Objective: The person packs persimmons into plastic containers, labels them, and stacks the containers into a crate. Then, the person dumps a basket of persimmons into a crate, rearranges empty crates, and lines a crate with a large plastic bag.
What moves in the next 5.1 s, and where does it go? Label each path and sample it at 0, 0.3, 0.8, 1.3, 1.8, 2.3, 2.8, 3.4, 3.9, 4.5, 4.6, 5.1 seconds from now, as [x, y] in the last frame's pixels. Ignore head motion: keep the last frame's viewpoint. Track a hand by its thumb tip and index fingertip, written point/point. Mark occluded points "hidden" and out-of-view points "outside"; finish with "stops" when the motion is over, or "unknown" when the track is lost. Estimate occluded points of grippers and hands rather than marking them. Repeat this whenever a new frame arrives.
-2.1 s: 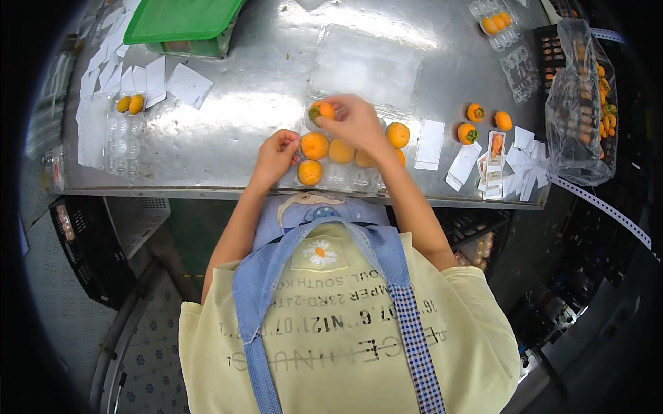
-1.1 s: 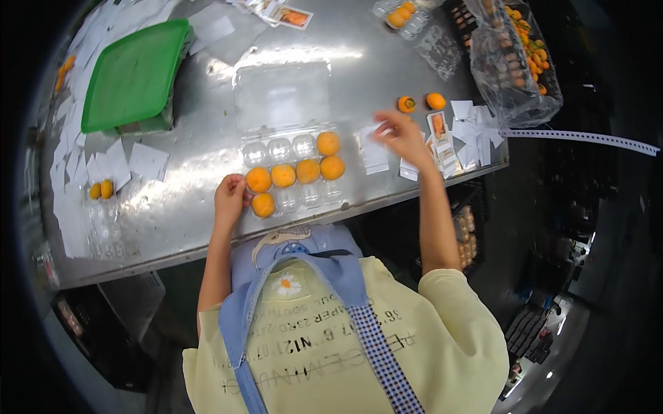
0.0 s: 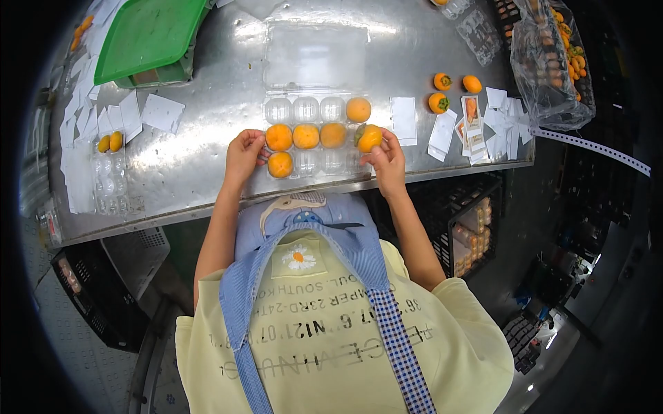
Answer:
pale orange persimmon: [333, 136] [333, 136] [333, 136] [333, 136] [333, 136] [333, 136] [333, 136] [335, 137] [346, 134] [337, 137] [338, 134] [359, 119]
right hand: [373, 146]/[374, 130] [385, 132]/[361, 132] [367, 141]/[370, 132] [369, 151]/[369, 125] [364, 151]/[372, 123] [360, 149]/[379, 133] [362, 150]/[372, 126] [339, 150]/[339, 123] [345, 148]/[350, 116] [331, 157]/[340, 119] [332, 154]/[341, 116] [354, 132]/[362, 111]

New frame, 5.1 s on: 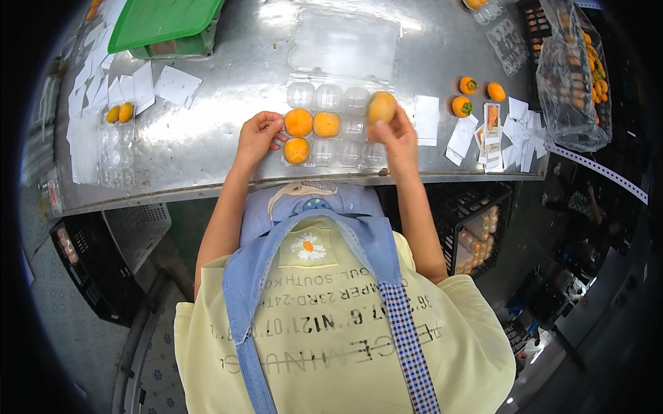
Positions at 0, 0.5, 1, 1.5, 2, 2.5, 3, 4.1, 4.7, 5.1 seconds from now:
pale orange persimmon: [381, 109] [341, 95] [328, 99] stops
yellow-orange persimmon: [326, 124] [326, 124] [326, 124] [327, 128] [342, 133] [362, 119] [380, 108] [356, 103] [351, 107] [351, 107]
right hand: [375, 121]/[384, 101] [343, 110]/[351, 84] [334, 110]/[345, 87] [324, 143]/[341, 119] [342, 148]/[353, 119] [382, 118]/[361, 116] [402, 105]/[378, 108] [364, 113]/[359, 91] [305, 138]/[297, 116] [304, 139]/[305, 111]

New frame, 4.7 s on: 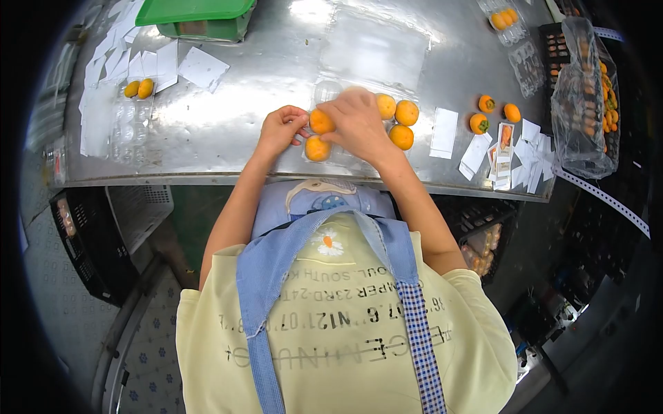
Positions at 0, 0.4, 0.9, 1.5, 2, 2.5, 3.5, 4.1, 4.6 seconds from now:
bright orange persimmon: [321, 121] [329, 117] [335, 129] [331, 133] [335, 136] [327, 121] [330, 123] [363, 116] [363, 123]
orange persimmon: [317, 148] [317, 148] [317, 148] [317, 148] [317, 148] [317, 148] [317, 148] [317, 150] [314, 130]
left hand: [306, 117]/[307, 116] [308, 115]/[308, 104] [320, 116]/[334, 107] [339, 134]/[339, 111] [320, 119]/[336, 110] [305, 117]/[312, 111] [308, 117]/[321, 109] [320, 164]/[323, 131] [320, 142]/[315, 112]
right hand: [329, 132]/[324, 109] [331, 133]/[335, 105] [325, 131]/[336, 116] [348, 114]/[345, 117] [348, 116]/[344, 119] [323, 141]/[335, 106] [332, 141]/[338, 107] [359, 133]/[370, 105] [360, 138]/[372, 111]

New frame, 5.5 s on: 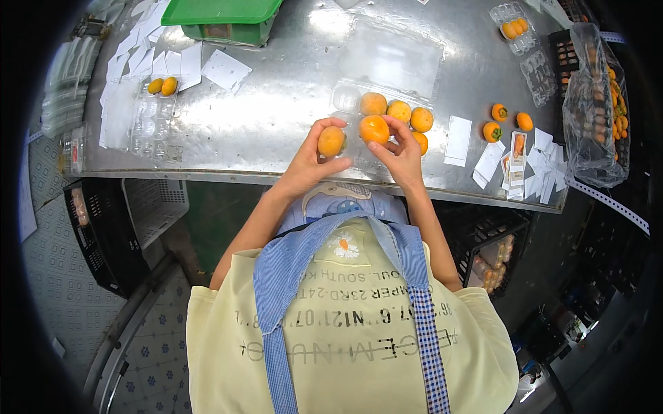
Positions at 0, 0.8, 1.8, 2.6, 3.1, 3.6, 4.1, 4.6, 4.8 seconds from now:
bright orange persimmon: [374, 129] [370, 130] [367, 132] [333, 151] [347, 159] [372, 159] [362, 149] [355, 153] [353, 151]
orange persimmon: [331, 141] [329, 150] [336, 150] [354, 155] [395, 187] [473, 174] [473, 176] [452, 175] [454, 176]
left hand: [350, 163]/[345, 126] [321, 131]/[344, 143] [324, 135]/[346, 127] [332, 145]/[351, 128] [339, 146]/[372, 142] [376, 155]/[378, 139] [365, 150]/[361, 131] [357, 153]/[353, 136] [356, 151]/[352, 135]
right hand: [370, 145]/[382, 119] [366, 146]/[377, 120] [365, 147]/[375, 122] [355, 171]/[360, 129] [371, 182]/[370, 147] [426, 171]/[437, 140] [407, 162]/[416, 138] [397, 158]/[406, 139] [398, 157]/[406, 137]

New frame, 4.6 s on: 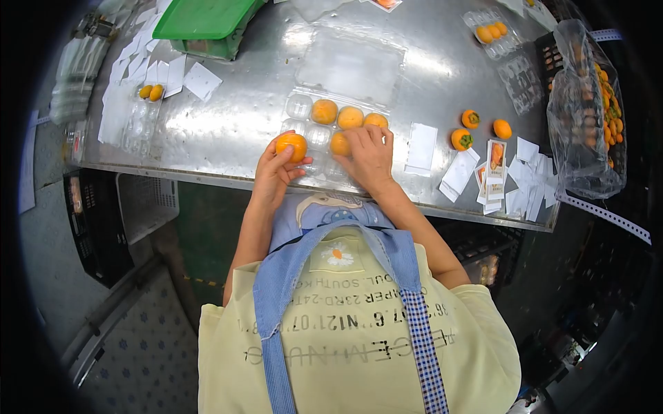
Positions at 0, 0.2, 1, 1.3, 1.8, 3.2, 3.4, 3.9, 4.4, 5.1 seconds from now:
bright orange persimmon: [291, 147] [290, 146] [293, 146] [293, 146] [298, 133] hidden hidden hidden hidden hidden
orange persimmon: [341, 144] [337, 142] [326, 144] [324, 144] [393, 109] [393, 109] [393, 109] hidden hidden hidden
left hand: [289, 145]/[293, 133] [290, 145]/[293, 132] [293, 145]/[295, 132] [295, 145]/[297, 132] [299, 133]/[301, 119] unknown
right hand: [341, 157]/[346, 135] [341, 155]/[346, 133] [347, 155]/[347, 130] [342, 154]/[347, 131] [347, 112]/[348, 104] [487, 235]/[492, 228] [437, 284]/[440, 278] [366, 350]/[370, 347] [403, 376]/[405, 373] [416, 367]/[414, 367]

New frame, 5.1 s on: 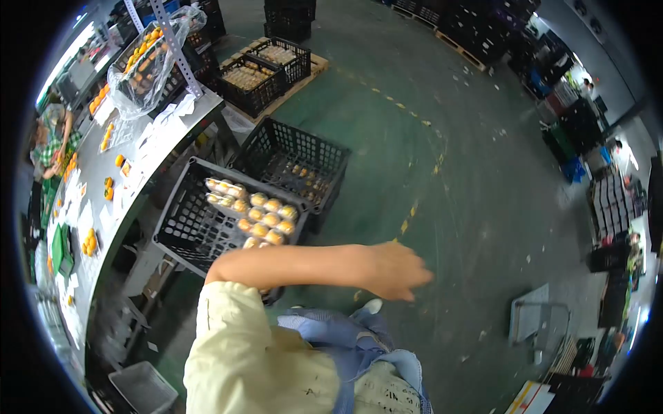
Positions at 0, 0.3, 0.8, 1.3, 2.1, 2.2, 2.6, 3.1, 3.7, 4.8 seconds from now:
plastic-lined crate of persimmons: [152, 64] [152, 64] [152, 64] [152, 64] [152, 64] [152, 64] [152, 64] [170, 64] [165, 66] [185, 47]
left hand: [406, 300]/[417, 283] [394, 229]/[395, 228] [387, 99]/[387, 97] [358, 68]/[357, 71] [240, 37]/[240, 39] [225, 27]/[221, 30] [173, 34]/[167, 48] [167, 41]/[168, 45] [163, 43]/[162, 51] [186, 25]/[183, 26]
right hand: [412, 357]/[410, 360] [481, 269]/[480, 271] [471, 183]/[470, 183] [455, 93]/[457, 96] [302, 37]/[301, 39] [297, 32]/[296, 34] [216, 4]/[213, 6] [144, 40]/[144, 43] [141, 48]/[140, 48] [175, 21]/[174, 22]

